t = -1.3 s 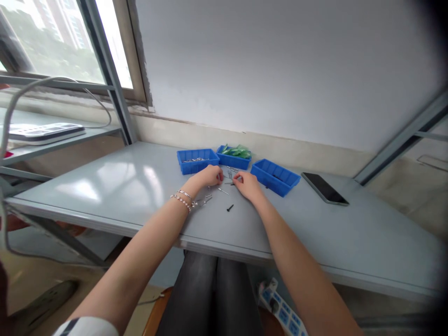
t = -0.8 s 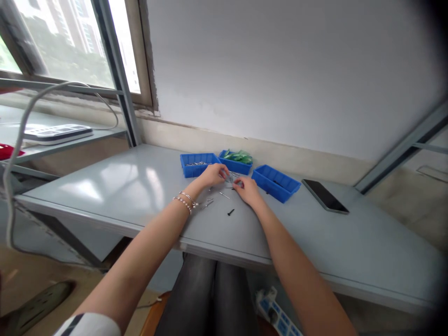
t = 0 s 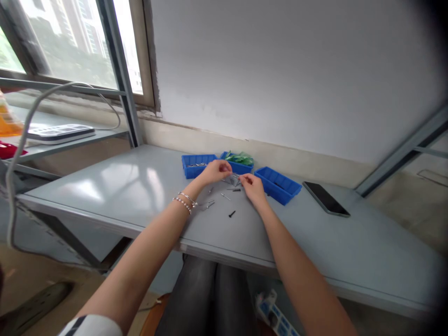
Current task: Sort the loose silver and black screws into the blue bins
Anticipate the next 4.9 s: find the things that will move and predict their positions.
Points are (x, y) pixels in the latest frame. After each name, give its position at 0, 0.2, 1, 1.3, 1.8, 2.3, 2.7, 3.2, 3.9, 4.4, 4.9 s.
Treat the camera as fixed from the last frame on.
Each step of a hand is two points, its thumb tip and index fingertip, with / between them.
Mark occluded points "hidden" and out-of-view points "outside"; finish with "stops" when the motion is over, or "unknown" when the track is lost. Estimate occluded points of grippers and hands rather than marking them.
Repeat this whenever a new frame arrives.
silver screw: (234, 174) (209, 155) hidden hidden hidden hidden hidden hidden hidden hidden hidden
silver screw: hidden hidden hidden (235, 184) (237, 177) (198, 153) hidden hidden hidden hidden hidden
left hand: (229, 173)/(229, 172) (208, 157)/(209, 156) (223, 170)/(224, 166) (233, 187)/(234, 184) (236, 182)/(234, 182) (199, 153)/(199, 154) (195, 161)/(197, 160) (216, 165)/(219, 163) (234, 180)/(234, 185) (233, 180)/(233, 187) (232, 178)/(234, 181)
right hand: (241, 177)/(239, 181) (241, 181)/(239, 182) (237, 190)/(237, 191) (237, 186)/(236, 187) (236, 179)/(237, 183) (238, 183)/(237, 184) (237, 184)/(236, 185) (223, 197)/(225, 192) (235, 186)/(235, 186) stops

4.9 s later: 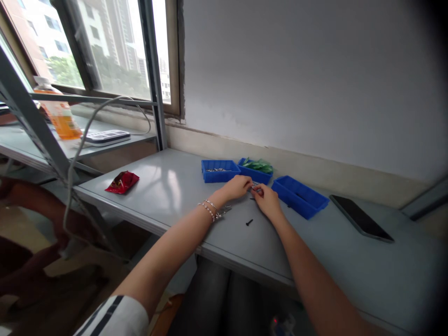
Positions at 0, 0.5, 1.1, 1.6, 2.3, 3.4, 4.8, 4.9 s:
silver screw: (253, 187) (222, 156) hidden hidden hidden hidden hidden hidden
silver screw: (227, 196) (227, 196) (227, 196) (227, 196) (229, 195) (252, 184) hidden hidden
left hand: (250, 184)/(251, 188) (220, 155)/(221, 157) (212, 163)/(213, 165) (228, 165)/(230, 162) (228, 197)/(232, 192) (251, 181)/(251, 181) (224, 163)/(223, 160) (236, 168)/(236, 164)

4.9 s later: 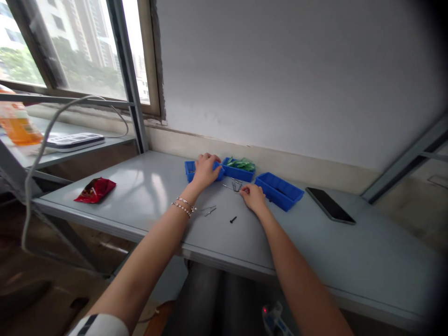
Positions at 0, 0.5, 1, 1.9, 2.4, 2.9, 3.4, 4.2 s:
black screw: (240, 192) (240, 188) (243, 184) (274, 180) hidden hidden hidden hidden
left hand: (220, 168)/(220, 164) (238, 192)/(238, 192) (240, 190)/(239, 188) (237, 194)/(242, 196) stops
right hand: (242, 191)/(241, 192) (241, 189)/(241, 190) (244, 183)/(244, 185) (275, 183)/(272, 183) (267, 197)/(270, 201) (262, 199)/(266, 197) (266, 201)/(264, 198) (258, 202)/(259, 201)

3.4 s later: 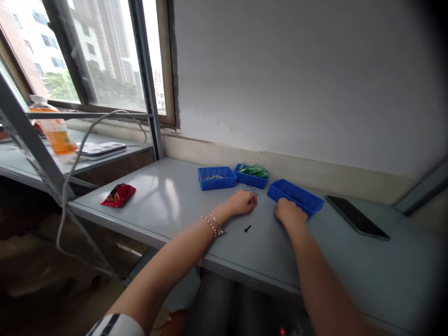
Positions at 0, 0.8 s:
right hand: (282, 209)/(279, 206) (273, 210)/(273, 209)

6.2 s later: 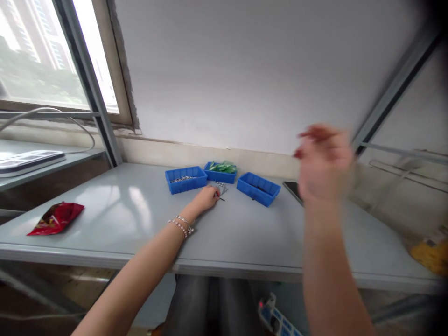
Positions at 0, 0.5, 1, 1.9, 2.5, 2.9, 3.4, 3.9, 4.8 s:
black screw: (221, 198) (227, 195) (230, 193) (261, 183) hidden hidden hidden hidden hidden
silver screw: hidden hidden hidden hidden hidden hidden (227, 193) (229, 194) (189, 168)
left hand: (216, 198)/(219, 197) (221, 195)/(223, 196) (224, 196)/(225, 195) (213, 193)/(218, 191) (209, 193)/(208, 193) (219, 193)/(219, 194) (224, 192)/(224, 194) (226, 194)/(227, 193) (189, 171)/(188, 170)
right hand: (286, 148)/(286, 142) (228, 197)/(226, 197) (231, 192)/(230, 194) (262, 184)/(259, 182) (244, 187)/(240, 185) (234, 191)/(232, 188) (231, 193)/(229, 195) (232, 192)/(229, 197) (235, 192)/(234, 194)

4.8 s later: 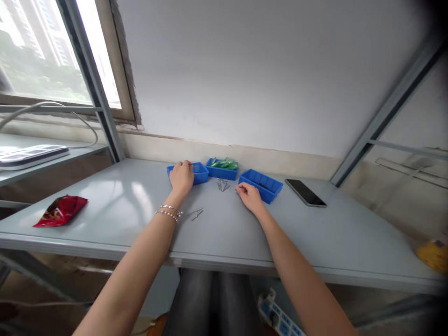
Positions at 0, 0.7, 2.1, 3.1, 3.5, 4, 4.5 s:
silver screw: hidden hidden (224, 195) (229, 192) (230, 192) (231, 191) (193, 164)
left hand: (192, 167)/(191, 166) (218, 182)/(218, 178) (225, 199)/(226, 194) (225, 190)/(226, 192) (227, 191)/(228, 190) (228, 192)/(228, 194) (193, 167)/(191, 167)

